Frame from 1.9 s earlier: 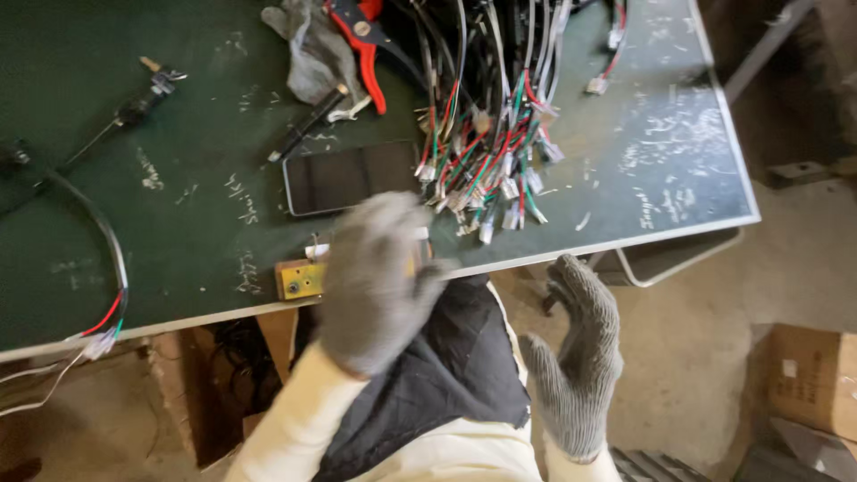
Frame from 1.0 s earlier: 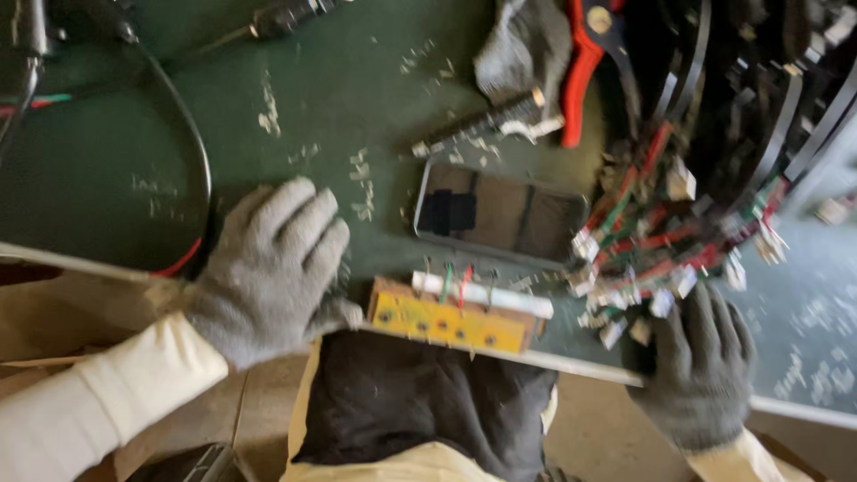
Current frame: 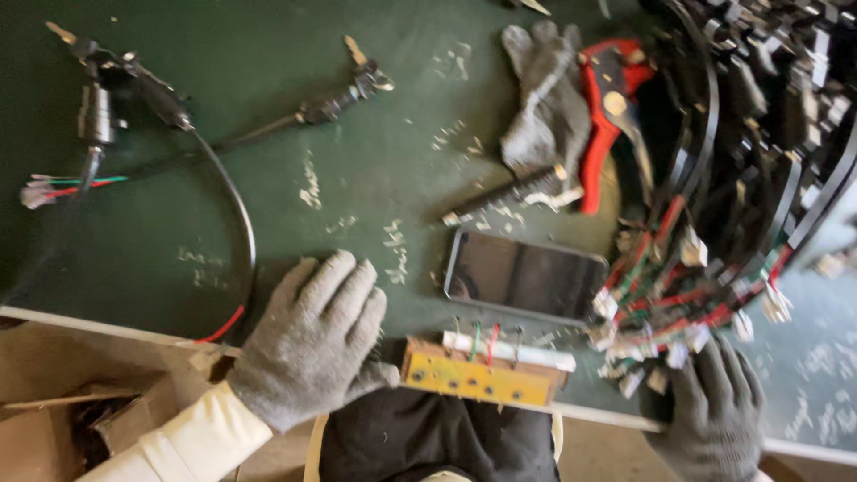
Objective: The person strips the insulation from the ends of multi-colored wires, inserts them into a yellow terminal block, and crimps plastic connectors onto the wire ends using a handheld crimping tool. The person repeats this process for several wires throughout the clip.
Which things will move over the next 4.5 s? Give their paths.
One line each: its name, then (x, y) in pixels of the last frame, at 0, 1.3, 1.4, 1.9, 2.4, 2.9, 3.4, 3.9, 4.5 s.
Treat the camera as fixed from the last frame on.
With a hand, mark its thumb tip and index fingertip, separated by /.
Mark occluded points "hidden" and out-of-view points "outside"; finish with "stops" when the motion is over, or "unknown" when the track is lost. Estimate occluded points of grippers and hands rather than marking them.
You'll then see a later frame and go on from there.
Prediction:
black ignition switch with cable and colored wires: (208, 150) (208, 150) (208, 150) (208, 132) (255, 234) (448, 251) outside outside outside
small keys on a ring: (114, 60) (114, 60) (114, 60) (114, 60) (304, 155) (452, 331) outside outside outside
left hand: (399, 377)/(377, 293) (410, 369)/(374, 307) (403, 364)/(369, 309) (260, 220)/(218, 225) (249, 342)/(258, 328) (438, 444)/(426, 424) (422, 473)/(429, 443) (437, 466)/(443, 447) outside/(468, 476)
right hand: (654, 379)/(683, 350) (667, 394)/(710, 368) (674, 398)/(714, 375) (687, 394)/(719, 391) (691, 396)/(721, 392) outside/(624, 441) outside outside outside

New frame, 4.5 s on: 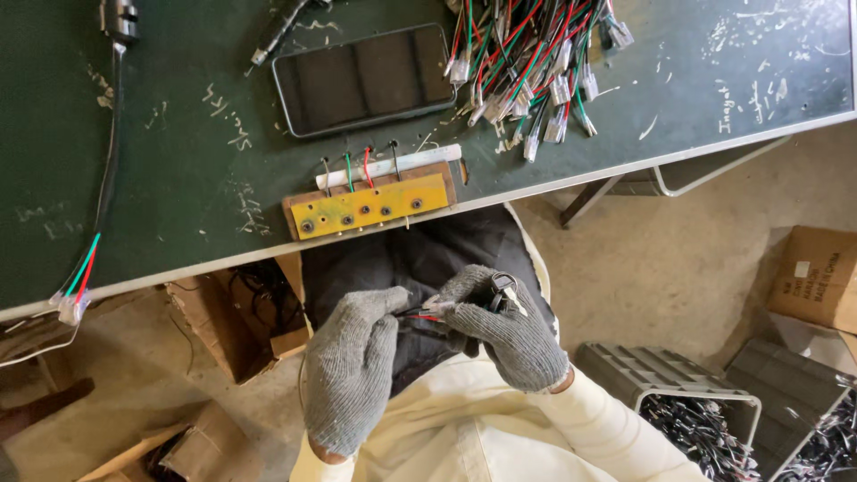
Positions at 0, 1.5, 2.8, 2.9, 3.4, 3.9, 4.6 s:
black ignition switch with cable and colored wires: (479, 303) (458, 302) (461, 305) (462, 303) (458, 305) (454, 312) (448, 310)
small keys on a ring: (510, 295) (496, 272) (478, 305) (480, 304) (474, 306) (472, 311) (464, 304)
left hand: (391, 316)/(397, 295) (405, 311)/(399, 300) (417, 316)/(421, 287) (421, 317)/(423, 289) (410, 314)/(408, 308) (413, 323)/(407, 321) (409, 323)/(406, 319)
right hand: (447, 307)/(444, 309) (462, 287)/(456, 292) (426, 317)/(423, 293) (423, 319)/(426, 300) (428, 317)/(427, 302) (427, 326)/(428, 311) (425, 330)/(428, 312)

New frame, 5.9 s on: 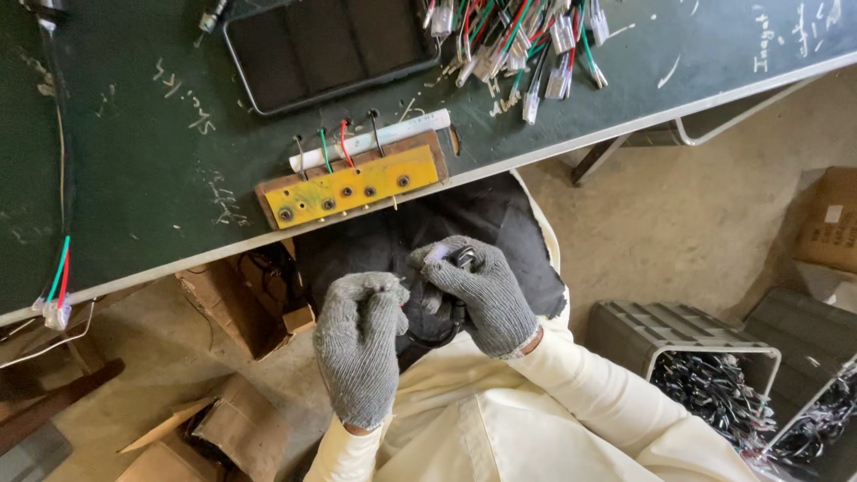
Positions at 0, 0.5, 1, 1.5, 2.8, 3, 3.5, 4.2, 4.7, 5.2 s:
black ignition switch with cable and colored wires: (450, 278) (431, 250) (427, 246) (425, 247) stops
small keys on a ring: (465, 257) (444, 224) stops
left hand: (385, 290)/(388, 285) (375, 274)/(378, 270) (357, 259)/(360, 257) (350, 232)/(340, 244) (352, 253)/(346, 243) (366, 252)/(361, 240) (410, 267)/(396, 256) (373, 243)/(363, 250) stops
right hand: (431, 265)/(423, 261) (403, 223)/(401, 240) (401, 211)/(397, 219) (398, 214)/(394, 219) stops

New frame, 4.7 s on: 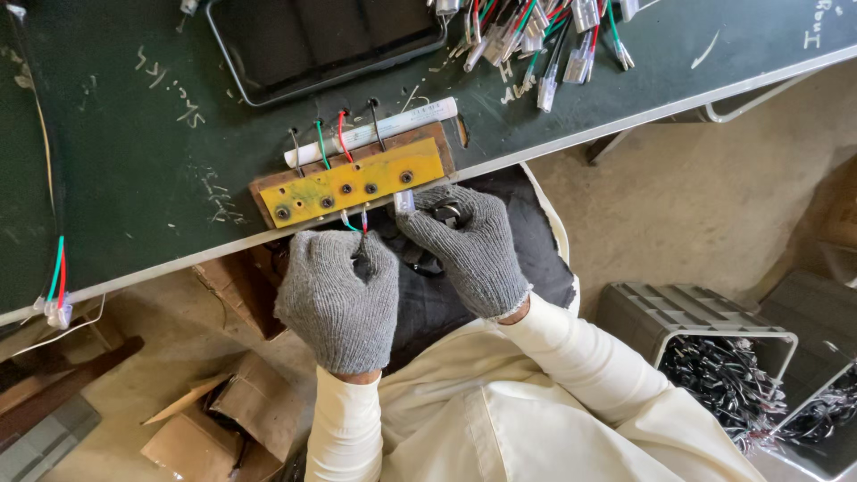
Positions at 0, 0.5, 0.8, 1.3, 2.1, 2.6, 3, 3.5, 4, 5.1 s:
black ignition switch with cable and colored wires: (426, 246) (425, 245) (424, 246) (425, 253) (429, 271) (416, 289) (413, 289) (431, 267) (455, 248) (436, 282)
small keys on a ring: (451, 213) (449, 213) (448, 215) (450, 213) (476, 220) (429, 266) (389, 304) (391, 325) hidden (416, 347)
left hand: (372, 235)/(360, 244) (378, 235)/(366, 243) (375, 219)/(364, 232) (367, 255)/(365, 247) (325, 225)/(326, 232) (460, 325)/(433, 290) (375, 312)/(371, 299) (415, 318)/(387, 309) (419, 304)/(387, 330) (422, 347)/(404, 322)
right hand: (402, 210)/(396, 210) (403, 213)/(398, 215) (403, 212)/(399, 210) (404, 214)/(401, 209) (435, 220)/(423, 211) (446, 336)/(404, 258) (405, 349)/(396, 300) (409, 342)/(408, 312) (404, 332)/(416, 319) (431, 345)/(426, 323)

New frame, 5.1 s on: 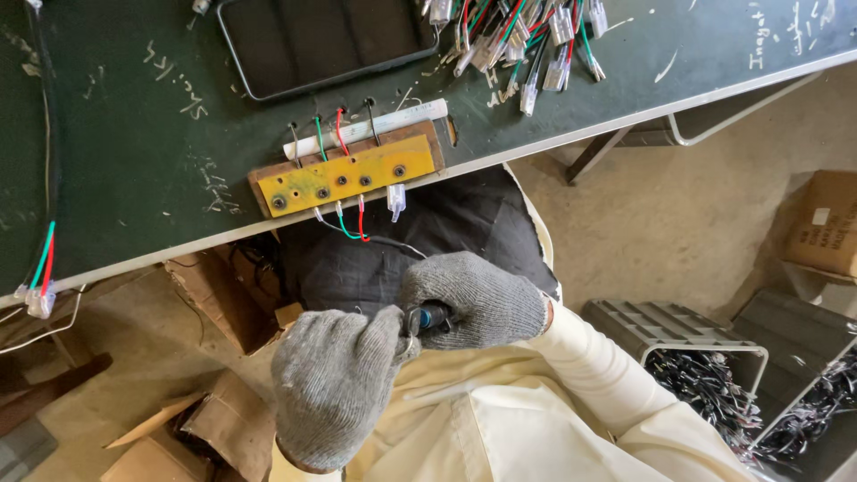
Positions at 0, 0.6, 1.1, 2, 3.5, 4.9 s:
black ignition switch with cable and colored wires: (426, 274) (430, 271) (439, 255) (427, 272) (434, 251) (438, 251)
small keys on a ring: (406, 335) (408, 328) (394, 335) (413, 361) (419, 335) (394, 328)
left hand: (412, 335)/(395, 309) (433, 334)/(403, 313) (407, 315)/(386, 339) (334, 216)/(325, 227) (347, 212)/(340, 226) (400, 328)/(377, 340)
right hand: (420, 338)/(416, 315) (408, 339)/(413, 314) (407, 333)/(402, 310) (411, 352)/(393, 341) (417, 334)/(399, 313) (405, 334)/(384, 301)

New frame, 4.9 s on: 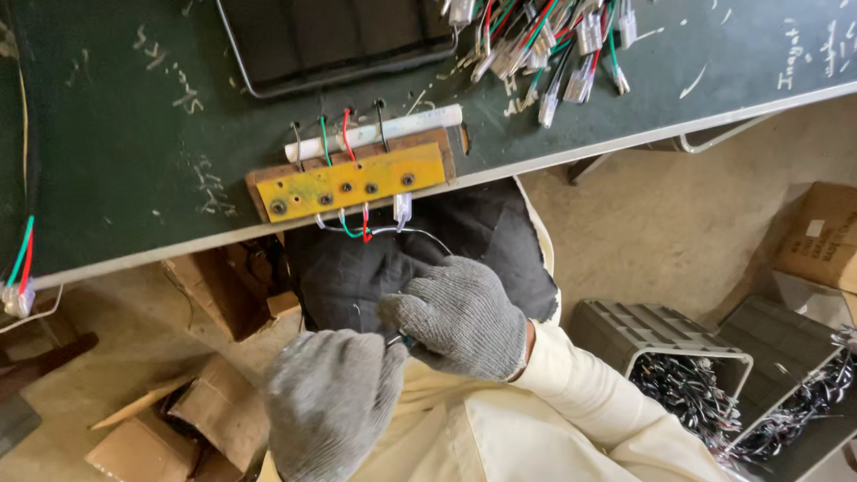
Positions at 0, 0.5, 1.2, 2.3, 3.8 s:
black ignition switch with cable and colored wires: (442, 262) (439, 264) (431, 273) (422, 303) hidden
black ignition switch with cable and colored wires: (25, 127) (25, 127) (25, 127) (25, 127) (57, 58)
small keys on a ring: (394, 341) (372, 347) (343, 356) (448, 373) hidden
left hand: (399, 341)/(375, 354) (269, 340)/(239, 363) (348, 350)/(339, 329) (383, 370)/(350, 348) (83, 143)/(63, 178)
right hand: (403, 346)/(384, 313) (417, 305)/(403, 289) (407, 317)/(389, 299) (436, 367)/(447, 370) (450, 333)/(440, 308)

